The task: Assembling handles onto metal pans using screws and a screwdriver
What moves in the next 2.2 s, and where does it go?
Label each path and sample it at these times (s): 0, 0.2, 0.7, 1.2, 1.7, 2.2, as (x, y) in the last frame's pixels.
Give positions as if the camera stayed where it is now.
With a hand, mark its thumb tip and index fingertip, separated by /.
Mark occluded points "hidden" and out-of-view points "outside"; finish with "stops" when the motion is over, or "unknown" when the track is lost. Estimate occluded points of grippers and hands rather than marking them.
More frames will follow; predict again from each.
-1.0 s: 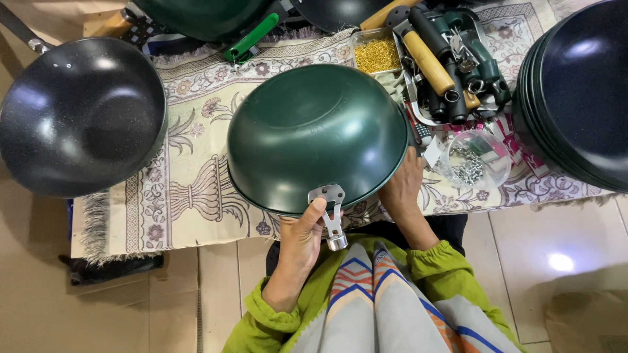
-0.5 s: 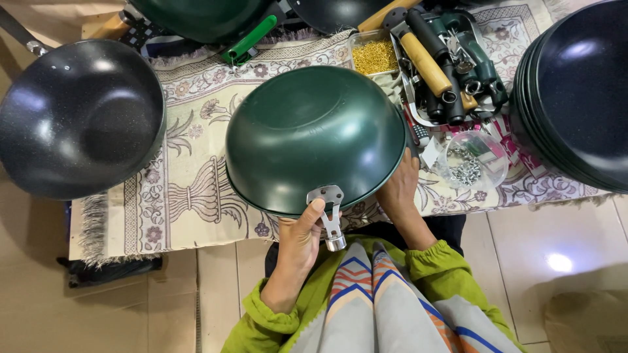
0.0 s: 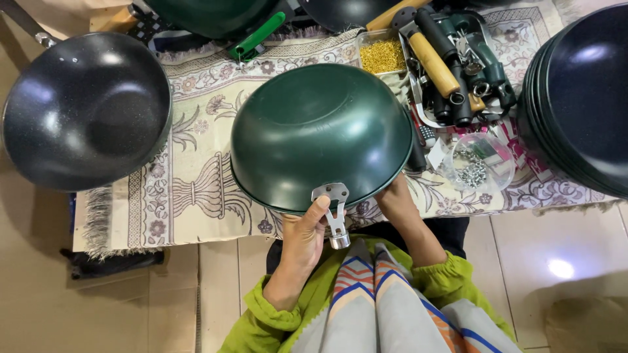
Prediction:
right hand: (359, 183)/(355, 171) (351, 191)/(353, 171) (351, 193)/(351, 171) stops

